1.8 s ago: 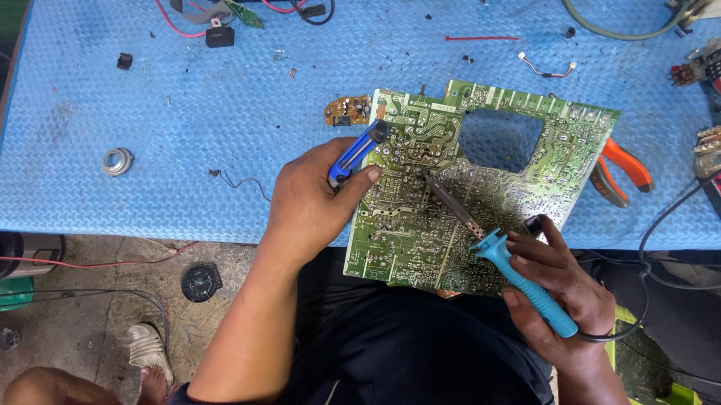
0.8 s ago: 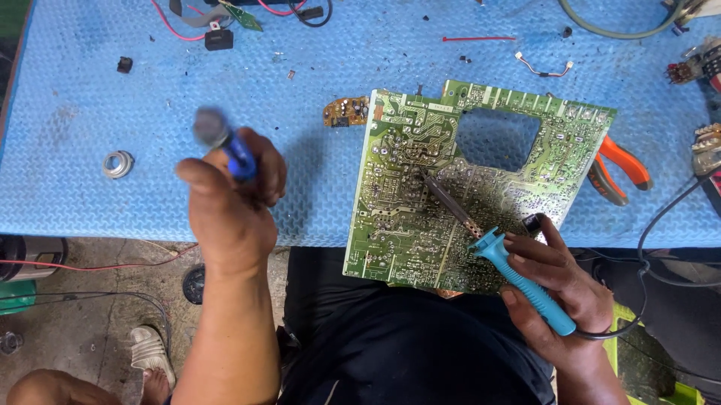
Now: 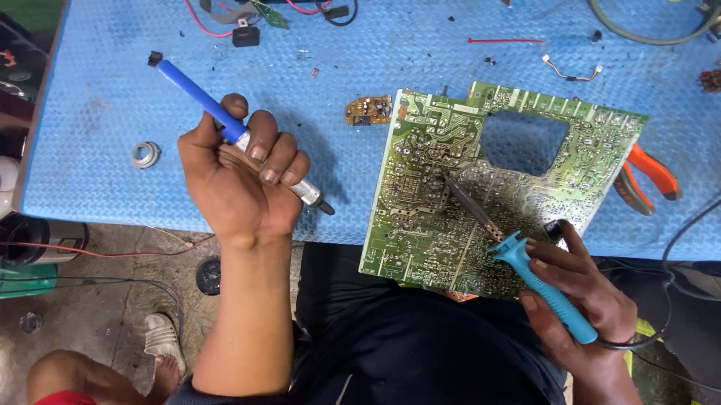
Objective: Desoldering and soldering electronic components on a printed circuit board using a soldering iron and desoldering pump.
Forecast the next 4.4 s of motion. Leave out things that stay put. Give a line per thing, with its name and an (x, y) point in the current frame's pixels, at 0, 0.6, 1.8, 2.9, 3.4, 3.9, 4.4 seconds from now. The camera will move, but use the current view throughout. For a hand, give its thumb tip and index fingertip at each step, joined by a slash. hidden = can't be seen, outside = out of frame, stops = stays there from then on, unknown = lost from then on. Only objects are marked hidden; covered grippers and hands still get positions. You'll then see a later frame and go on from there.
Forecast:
soldering iron with turquoise handle: (516, 254) (514, 255) (544, 238) (553, 229) (551, 226) (548, 227) (545, 227)
blue and silver desoldering pump: (239, 134) (347, 157) (367, 171) stops
left hand: (214, 118)/(238, 119) (388, 183)/(369, 136) (390, 187)/(384, 139) stops
right hand: (526, 297)/(540, 271) (527, 298)/(533, 272) (569, 287)/(567, 246) (580, 281)/(574, 237) (577, 280)/(573, 235) (572, 279)/(569, 236) (570, 278)/(567, 238)

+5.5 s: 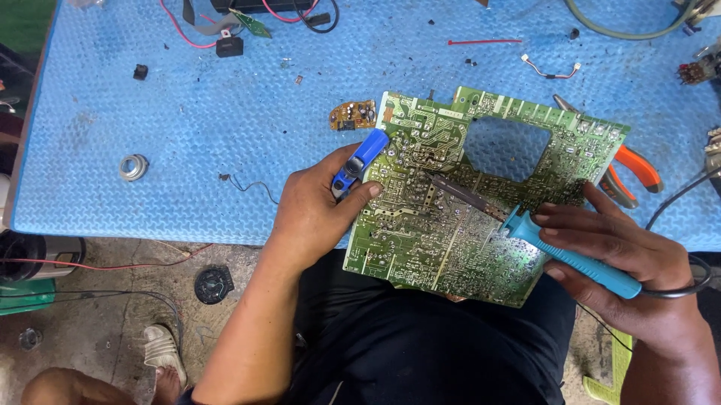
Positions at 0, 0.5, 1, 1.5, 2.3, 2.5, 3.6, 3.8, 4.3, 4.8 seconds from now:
blue and silver desoldering pump: (350, 172) (350, 173) (349, 174) (350, 173) (351, 172) (350, 173) (324, 135) (344, 141) (358, 142) (384, 164)
left hand: (375, 186)/(368, 148) (377, 187)/(368, 147) (376, 187)/(368, 149) (375, 187)/(369, 150) (376, 186)/(369, 147) (375, 187)/(370, 147) (338, 133)/(345, 117) (357, 141)/(368, 127) (371, 146)/(382, 131) (408, 166)/(405, 152)
right hand: (551, 278)/(548, 238) (544, 282)/(544, 244) (544, 287)/(543, 247) (540, 287)/(541, 249) stops

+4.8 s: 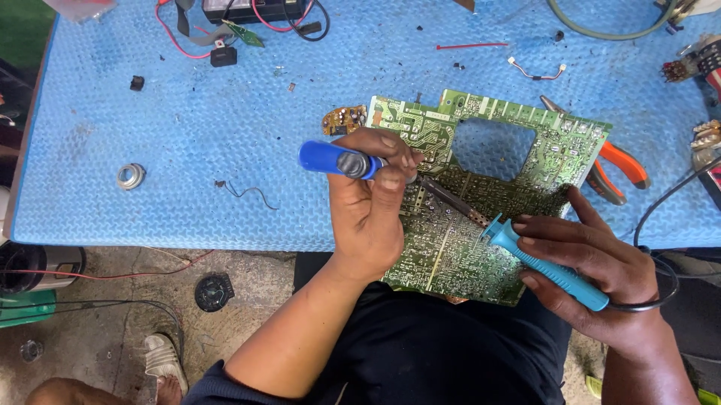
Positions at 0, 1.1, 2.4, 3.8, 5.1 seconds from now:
soldering iron with turquoise handle: (505, 236) (504, 236) (516, 229) (506, 237) (519, 223)
blue and silver desoldering pump: (370, 168) (403, 203) (355, 169) (354, 171) (352, 174)
left hand: (393, 169)/(390, 155) (436, 196)/(421, 181) (374, 173)/(372, 158) stops
right hand: (527, 283)/(525, 248) (529, 285)/(528, 248) (542, 268)/(542, 236) (525, 276)/(530, 245) (550, 268)/(541, 227)

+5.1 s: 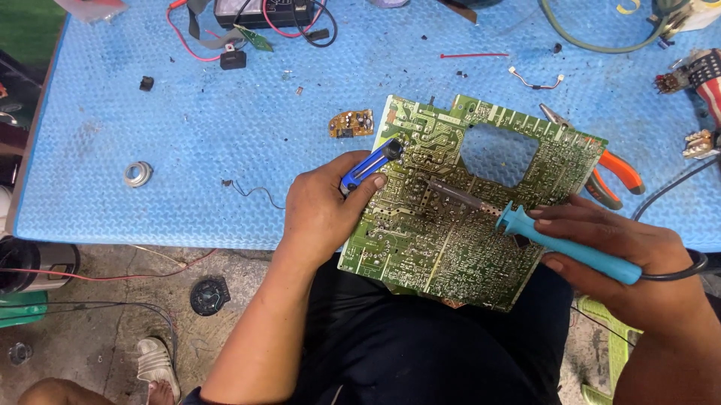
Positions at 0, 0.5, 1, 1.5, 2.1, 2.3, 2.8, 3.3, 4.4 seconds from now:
soldering iron with turquoise handle: (520, 223) (519, 224) (519, 226) (520, 226) (520, 225) (519, 224) (512, 228) (506, 236) (495, 245)
blue and silver desoldering pump: (359, 174) (359, 175) (344, 154) (286, 147) (350, 184) (360, 187) (364, 181) stops
left hand: (380, 177)/(376, 160) (380, 178)/(376, 161) (367, 171)/(352, 133) (285, 146)/(296, 156) (380, 193)/(367, 158) (380, 190)/(378, 167) (384, 183)/(381, 161) stops
right hand: (550, 266)/(542, 226) (549, 266)/(539, 227) (548, 270)/(539, 229) (549, 270)/(541, 225) (548, 269)/(540, 228) (546, 267)/(542, 223) (535, 271)/(539, 236) (524, 274)/(530, 244) (508, 281)/(515, 258)

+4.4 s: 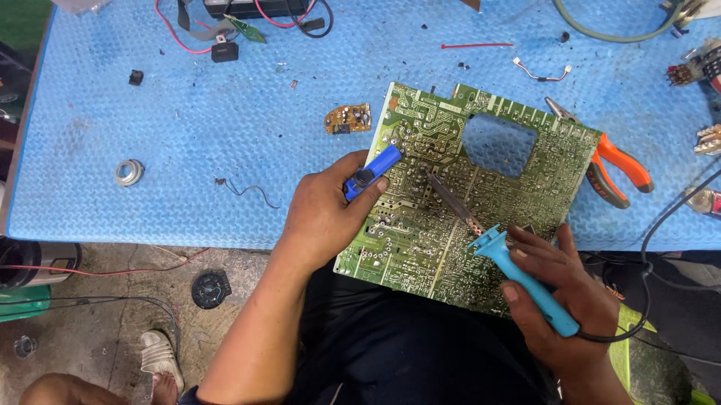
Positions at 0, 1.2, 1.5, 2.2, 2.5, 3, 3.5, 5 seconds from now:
soldering iron with turquoise handle: (495, 247) (516, 228) stops
blue and silver desoldering pump: (363, 180) (358, 182) (358, 181) (359, 180) (315, 144) (296, 114) (348, 121) (347, 149)
left hand: (382, 183)/(380, 162) (380, 185)/(376, 161) (379, 186)/(375, 160) (379, 186)/(376, 161) (345, 161)/(329, 121) (309, 117)/(301, 65) (371, 118)/(361, 92) (380, 165)/(362, 137)
right hand: (508, 284)/(515, 261) (540, 275)/(545, 232) (540, 272)/(542, 238) stops

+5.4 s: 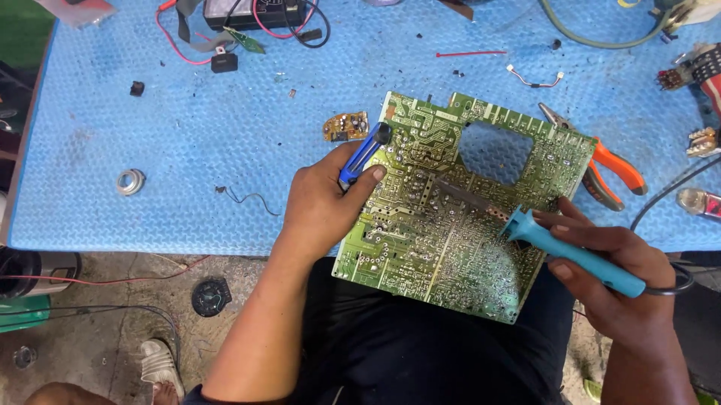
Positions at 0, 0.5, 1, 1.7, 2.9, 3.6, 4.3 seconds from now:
soldering iron with turquoise handle: (526, 227) (518, 233) (513, 233) stops
blue and silver desoldering pump: (357, 164) (357, 164) (358, 163) (359, 163) (273, 163) (248, 153) (339, 168)
left hand: (377, 172)/(373, 148) (378, 170)/(372, 146) (378, 169)/(374, 146) (378, 171)/(372, 143) (263, 145)/(289, 193) (183, 121)/(238, 119) (373, 188)/(358, 167)
right hand: (559, 265)/(562, 231) (550, 271)/(551, 235) (543, 272)/(547, 237) (539, 282)/(538, 248) stops

